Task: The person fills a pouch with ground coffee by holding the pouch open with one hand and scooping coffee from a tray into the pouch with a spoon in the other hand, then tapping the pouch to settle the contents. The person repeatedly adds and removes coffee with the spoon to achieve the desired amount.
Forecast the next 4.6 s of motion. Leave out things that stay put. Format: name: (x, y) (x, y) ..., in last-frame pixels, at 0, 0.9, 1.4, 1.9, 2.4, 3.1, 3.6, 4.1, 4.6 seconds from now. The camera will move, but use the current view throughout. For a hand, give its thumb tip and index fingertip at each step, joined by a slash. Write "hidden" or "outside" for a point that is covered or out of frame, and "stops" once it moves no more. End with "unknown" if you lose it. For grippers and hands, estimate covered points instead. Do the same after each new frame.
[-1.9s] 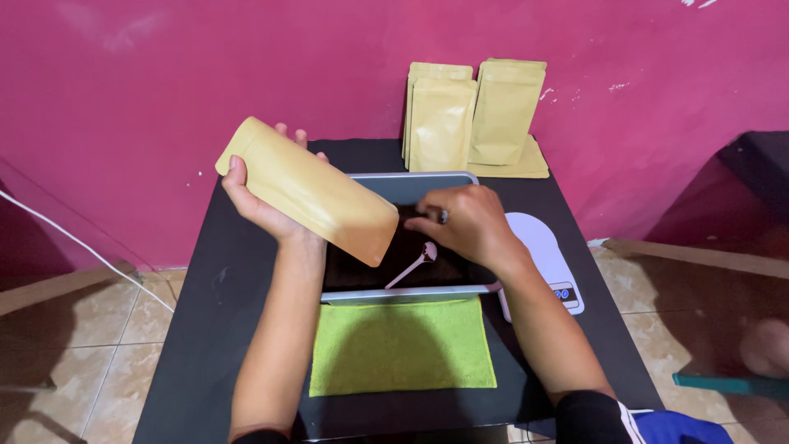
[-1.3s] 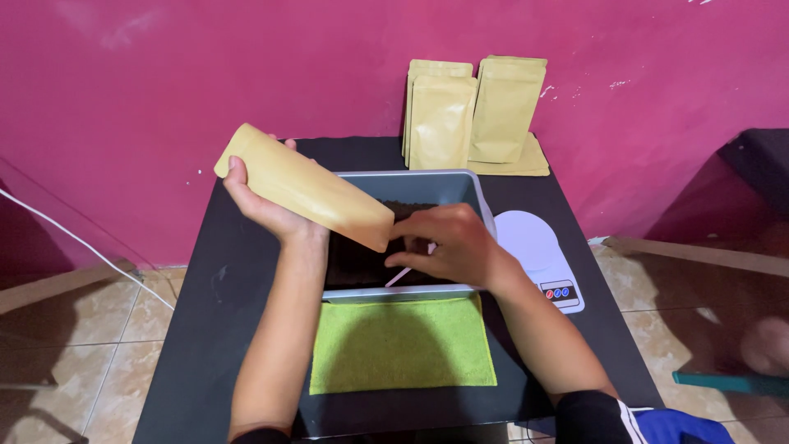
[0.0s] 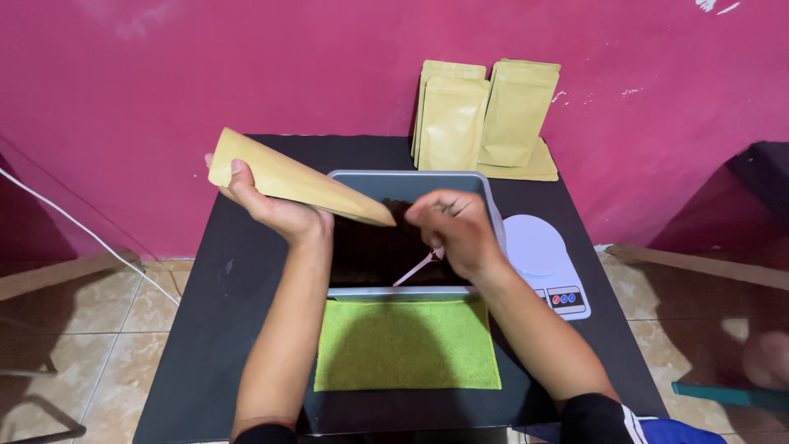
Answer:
yellow kraft paper pouch: (293, 180) (303, 184) (298, 183) (292, 183) (294, 183) (291, 182) (286, 180) (283, 183) (302, 195)
left hand: (234, 171)/(217, 149) (246, 169)/(231, 149) (244, 170)/(215, 153) (242, 171)/(204, 155) (238, 175)/(208, 156) (228, 181)/(196, 161) (218, 182)/(193, 157) (204, 184)/(198, 144) (223, 171)/(253, 129)
right hand: (415, 215)/(412, 217) (402, 231)/(396, 222) (401, 237)/(387, 225) (433, 212)/(433, 212) (408, 242)/(401, 233) (393, 253)/(383, 239) (421, 256)/(397, 205) (459, 185)/(460, 228) (434, 200)/(453, 209)

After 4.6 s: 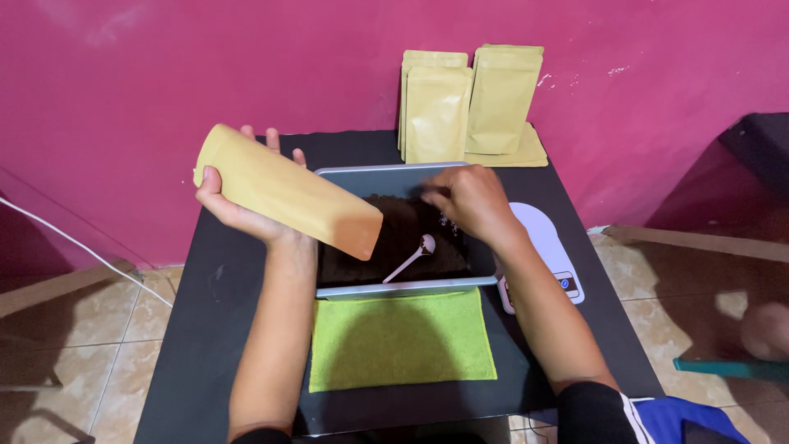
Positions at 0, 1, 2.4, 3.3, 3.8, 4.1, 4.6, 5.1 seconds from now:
yellow kraft paper pouch: (288, 192) (295, 199) (274, 183) (339, 178) (281, 285) (351, 313) (363, 298) (379, 302)
small white plastic spoon: (413, 257) (413, 257) hidden (436, 209) (441, 207) (441, 231) (455, 234) (450, 235)
left hand: (204, 171)/(234, 127) (207, 170)/(252, 116) (238, 170)/(205, 109) (388, 200)/(271, 119) (353, 332)/(179, 243) (399, 328)/(298, 259) (392, 298)/(325, 218) (423, 315)/(373, 235)
right hand: (424, 191)/(444, 199) (393, 231)/(379, 209) (398, 278)/(392, 278) (427, 196)/(437, 193) (439, 200)/(433, 200) (443, 232)/(435, 230) (453, 232)/(450, 229) (449, 237)/(445, 233)

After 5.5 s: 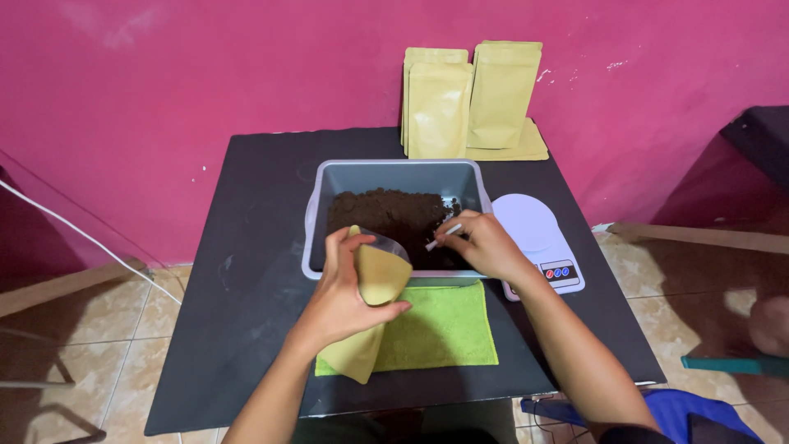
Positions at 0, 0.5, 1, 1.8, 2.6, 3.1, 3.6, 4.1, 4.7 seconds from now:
small white plastic spoon: (443, 237) (452, 220) (458, 227) (467, 228) (472, 224) (454, 211) (460, 206) (451, 214) (449, 200)
left hand: (404, 306)/(367, 234) (407, 301)/(360, 230) (406, 281)/(351, 224) stops
right hand: (443, 237)/(440, 232) (452, 222)/(448, 218) (464, 230)/(462, 228) (469, 226)/(469, 220) (473, 231)/(467, 232) (456, 204)/(454, 204) (461, 200)/(459, 199) (460, 212)/(453, 215) (449, 199)/(445, 197)

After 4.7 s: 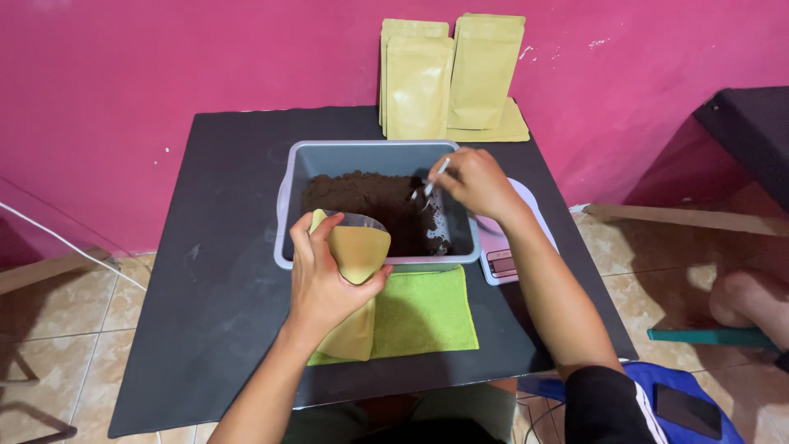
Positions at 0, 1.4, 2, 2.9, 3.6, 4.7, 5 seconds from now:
yellow kraft paper pouch: (353, 280) (354, 280) (354, 282) (367, 289) stops
small white plastic spoon: (433, 181) (428, 184) (436, 183) (417, 211) (447, 162) (401, 232) (405, 234)
left hand: (387, 271)/(334, 213) (387, 270)/(327, 215) (390, 274)/(325, 218) (404, 283)/(357, 237) (412, 280)/(389, 223) (414, 277)/(369, 239) (408, 273)/(363, 242)
right hand: (433, 181)/(429, 178) (435, 173)/(431, 176) (438, 179)/(435, 177) (413, 212)/(412, 212) (455, 150)/(453, 155) (413, 238)/(402, 233) (407, 243)/(398, 236)

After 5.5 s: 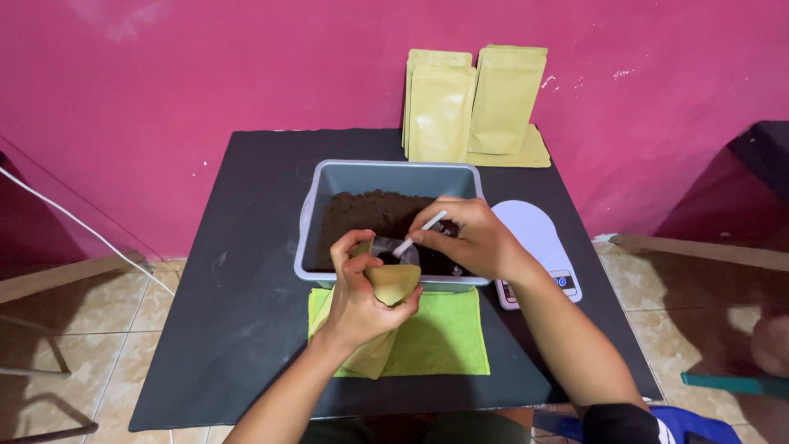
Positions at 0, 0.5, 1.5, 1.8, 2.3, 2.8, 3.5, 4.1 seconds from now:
small white plastic spoon: (415, 236) (462, 186) (448, 200) (452, 204) (445, 205) (440, 224) (455, 220) (443, 211)
right hand: (415, 243)/(414, 238) (478, 173)/(474, 172) (450, 198)/(447, 191) (448, 213)/(444, 207) (444, 199)/(439, 194) (444, 220)/(440, 220) (459, 218)/(454, 218) (448, 208)/(443, 204)

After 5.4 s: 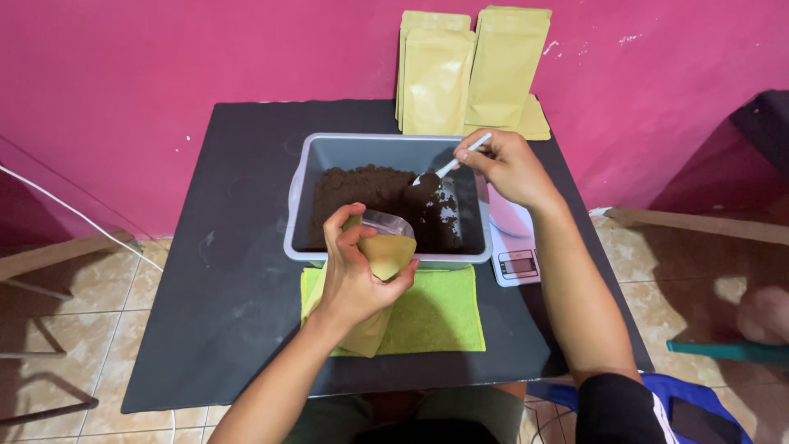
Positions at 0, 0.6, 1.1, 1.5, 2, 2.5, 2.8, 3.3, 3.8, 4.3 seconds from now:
yellow kraft paper pouch: (374, 279) (377, 276) (382, 284) (383, 288) (370, 289) (361, 292) (370, 290) (370, 290) (359, 277) (365, 274)
small white plastic spoon: (449, 165) (429, 214) (434, 188) (443, 190) (458, 168) (442, 180) (442, 179) (435, 187) (381, 225) (392, 198)
left hand: (415, 265)/(366, 226) (415, 262)/(370, 225) (421, 265)/(377, 227) (424, 264)/(380, 222) (414, 259)/(366, 219) (402, 262)/(355, 223) (413, 274)/(375, 230) (414, 271)/(372, 234) (399, 258)/(342, 239) (403, 259)/(348, 225)
right hand: (458, 158)/(457, 161) (429, 217)/(423, 215) (431, 181)/(431, 183) (446, 178)/(445, 181) (475, 151)/(472, 151) (458, 165)/(456, 166) (460, 162)/(458, 162) (454, 167)/(450, 168) (389, 223)/(377, 214) (394, 199)/(389, 190)

